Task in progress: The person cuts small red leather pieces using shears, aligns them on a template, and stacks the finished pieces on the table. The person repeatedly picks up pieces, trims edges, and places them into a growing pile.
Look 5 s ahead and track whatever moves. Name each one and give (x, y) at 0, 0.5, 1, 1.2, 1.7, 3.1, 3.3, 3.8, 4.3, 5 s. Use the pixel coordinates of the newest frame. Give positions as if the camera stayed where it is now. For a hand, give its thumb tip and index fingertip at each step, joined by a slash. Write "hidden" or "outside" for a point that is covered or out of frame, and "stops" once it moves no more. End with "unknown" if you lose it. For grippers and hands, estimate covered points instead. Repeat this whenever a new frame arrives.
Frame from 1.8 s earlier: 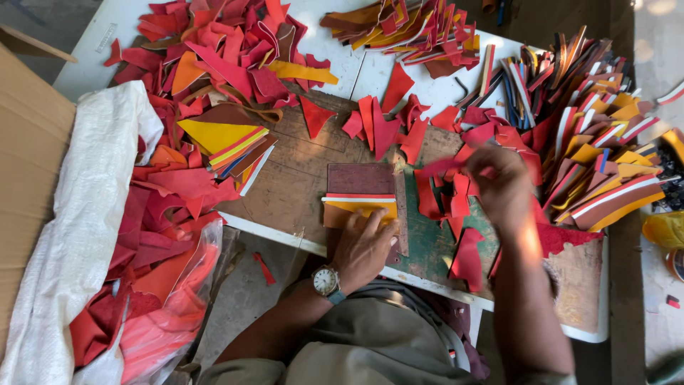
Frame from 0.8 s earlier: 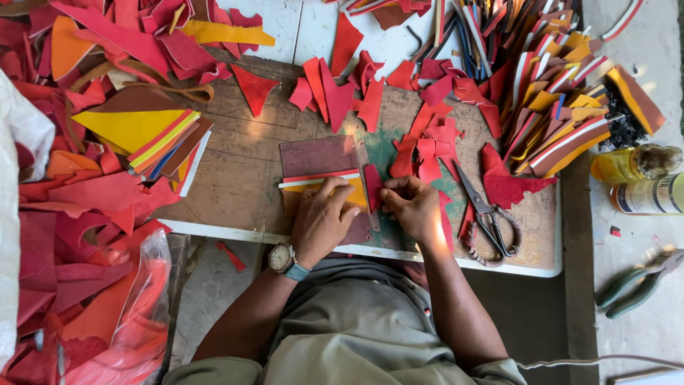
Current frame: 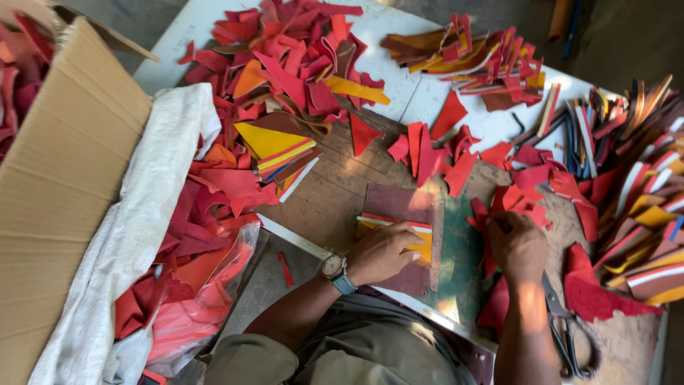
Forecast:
small dark crimson leather scrap: (480, 214) (490, 210) (489, 207) (489, 208) (494, 205) (493, 202) (496, 204) (503, 209) stops
tapered red leather strip: hidden hidden hidden hidden hidden (398, 122) (469, 177) (463, 222) (468, 228) (475, 225)
long yellow leather scrap: (356, 90) (356, 90) (356, 90) (373, 80) (373, 88) stops
left hand: (414, 247)/(417, 238) (282, 57)/(253, 43) (346, 93)/(338, 64) (354, 74)/(351, 56) (347, 76)/(346, 70) (405, 113)/(395, 106) (465, 168)/(454, 158) (462, 199)/(462, 189) (463, 210)/(468, 192) (470, 208)/(473, 199)
right hand: (491, 217)/(497, 215) (502, 216)/(509, 212) (500, 217)/(506, 213) (500, 217)/(507, 213) (503, 217)/(509, 212) (499, 214)/(504, 209) (471, 212)/(477, 198) (471, 244)/(476, 231) (477, 255)/(478, 244) (481, 251)/(484, 248)

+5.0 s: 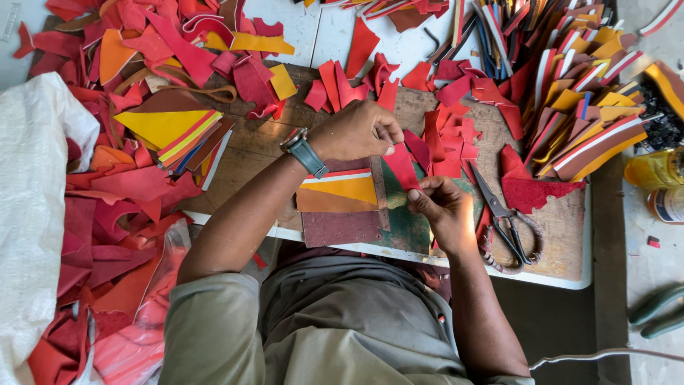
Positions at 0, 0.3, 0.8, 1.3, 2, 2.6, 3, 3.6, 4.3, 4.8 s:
tapered red leather strip: (402, 167) (404, 160) (443, 147) (390, 130) (435, 129) (442, 122) (441, 122) (395, 107) (407, 115) (349, 99)
long jagged crimson leather scrap: hidden hidden hidden hidden hidden hidden hidden hidden (260, 26) (257, 41)
left hand: (392, 151)/(394, 140) (393, 139)/(394, 131) (206, 40)/(204, 35) (378, 137)/(382, 107) (171, 25)/outside (286, 61)/(282, 36) outside (270, 36)/(262, 38) (249, 26)/(234, 11) (257, 73)/(258, 44)
right hand: (413, 191)/(417, 187) (417, 184)/(418, 173) (454, 172)/(460, 163) (414, 155)/(416, 145) (445, 147)/(450, 135) (450, 145)/(458, 132) (450, 143)/(456, 132) (414, 129)/(414, 118) (418, 132)/(419, 121) (346, 116)/(360, 72)

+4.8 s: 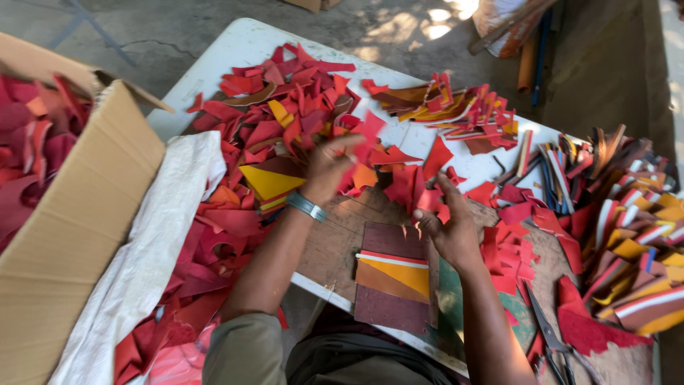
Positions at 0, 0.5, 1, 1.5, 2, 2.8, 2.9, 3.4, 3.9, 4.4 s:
yellow and tan patchwork leather panel: (393, 277) (393, 277) (393, 277) (393, 277) (393, 277) (395, 267) (394, 268) (391, 268) stops
long jagged crimson leather scrap: (363, 139) (470, 218) (475, 224) (448, 209) (420, 194) stops
orange-red leather wedge: hidden hidden (309, 97) (382, 145) (469, 229) (477, 249) (471, 249) (453, 258) (430, 273) (429, 274)
left hand: (359, 162)/(367, 142) (320, 122)/(318, 117) (301, 106)/(297, 101) (358, 145)/(358, 137) (372, 166)/(371, 146) (417, 291)/(419, 279) (417, 292)/(419, 279) (416, 292)/(420, 274) stops
right hand: (424, 213)/(445, 182) (482, 210)/(482, 215) (486, 217)/(488, 224) (433, 189)/(448, 164) (486, 239)/(490, 230) (488, 271)/(493, 263) (482, 273)/(485, 266) (459, 275)/(461, 273) (434, 291)/(441, 282) (437, 295)/(440, 282)

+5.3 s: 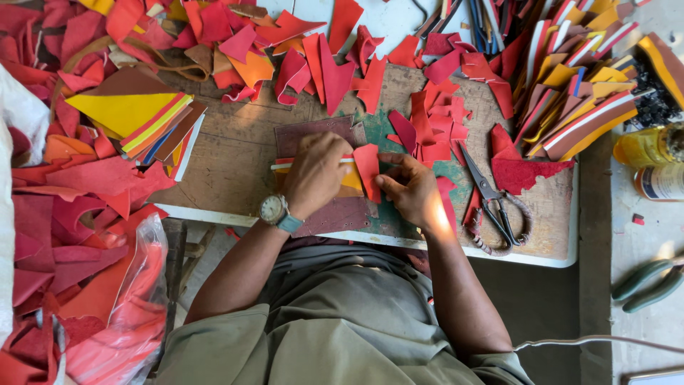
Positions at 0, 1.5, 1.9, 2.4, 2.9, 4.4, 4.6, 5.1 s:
yellow and tan patchwork leather panel: (318, 178) (369, 181) (360, 170) (247, 152) (254, 146) (395, 49) (395, 50) (406, 39)
long jagged crimson leather scrap: (335, 77) (335, 77) (335, 77) (348, 83) (303, 118) hidden hidden hidden
orange-red leather wedge: (368, 171) (396, 166) (377, 151) (272, 129) (278, 122) (405, 68) (405, 69) (404, 58)
orange leather scrap: (253, 67) (253, 67) (253, 67) (253, 67) (233, 60) (206, 66) stops
red leather triangle: (344, 21) (344, 21) (344, 21) outside hidden hidden hidden hidden
left hand: (352, 167)/(350, 151) (382, 156)/(377, 149) (362, 158)/(361, 145) (236, 137)/(232, 134) (239, 131)/(232, 129) (401, 34)/(399, 26) (400, 31)/(399, 27) (419, 13)/outside
right hand: (378, 178)/(381, 159) (405, 192)/(396, 168) (388, 164)/(383, 142) (333, 26)/(359, 4) (247, 67)/(257, 28) (447, 73)/(469, 56) (442, 79)/(465, 56) (456, 102)/(461, 90)

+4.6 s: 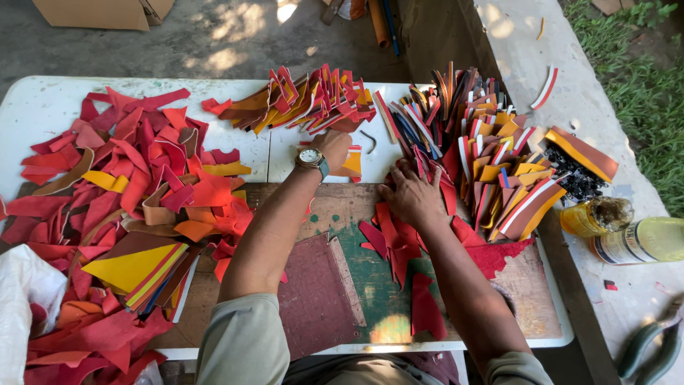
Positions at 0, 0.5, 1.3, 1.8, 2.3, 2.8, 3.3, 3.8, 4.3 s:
yellow and tan patchwork leather panel: (344, 164) (347, 159) (317, 145) stops
brown leather panel with yellow border: (531, 209) (531, 209) (541, 202) (326, 296) (287, 294) (279, 290) (290, 287) (280, 284) (281, 286)
maroon rectangular template: (313, 294) (313, 294) (313, 294) (313, 294) (313, 294) (294, 277) (291, 283) (285, 282) (288, 287)
long jagged crimson leather scrap: hidden hidden (281, 246) (228, 235) stops
orange-red leather wedge: (355, 178) (351, 171) (344, 161) stops
notched red leather scrap: (426, 306) (426, 306) (426, 306) (426, 306) (426, 306) (426, 306) (426, 306) (426, 306) (405, 283)
left hand: (343, 151)/(342, 148) (350, 142)/(346, 130) (290, 208)/(282, 194) (288, 278)/(291, 259) (263, 271)/(259, 246) (263, 276)/(260, 248) (281, 281)/(289, 276) (307, 293)/(310, 263) (306, 295)/(311, 265)
right hand: (381, 185)/(395, 163) (392, 205)/(395, 193) (542, 201)/(558, 204) (336, 276)/(329, 260) (301, 281)/(300, 247) (322, 301)/(320, 279) (331, 317)/(324, 298) (338, 334)/(325, 314) (411, 301)/(388, 286)

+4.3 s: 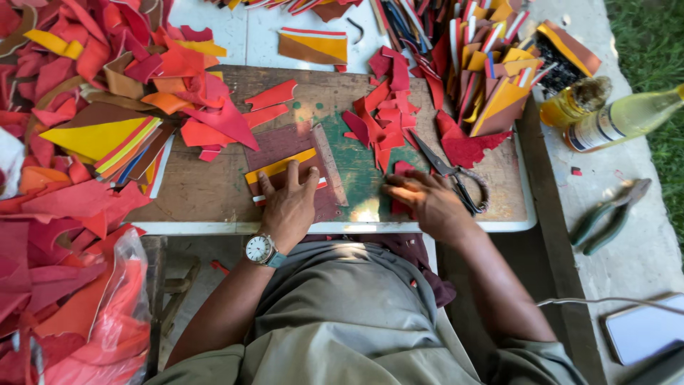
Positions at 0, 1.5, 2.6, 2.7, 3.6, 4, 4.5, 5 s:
notched red leather scrap: (403, 187) (341, 169) (341, 155) (338, 160) (335, 164) (338, 170) (344, 166) (343, 172)
left hand: (306, 196)/(312, 169) (316, 184)/(298, 152) (317, 185)/(304, 156) (317, 186)/(307, 159) (316, 189)/(317, 163) (311, 193)/(322, 174) (335, 191)/(323, 166) (307, 194)/(323, 169)
right hand: (407, 203)/(387, 188) (348, 171)/(354, 153) (352, 157)/(357, 148) (347, 166)/(356, 157) (343, 174)/(355, 165) (345, 178)/(355, 172) (352, 176)/(357, 167) (354, 178)/(358, 172)

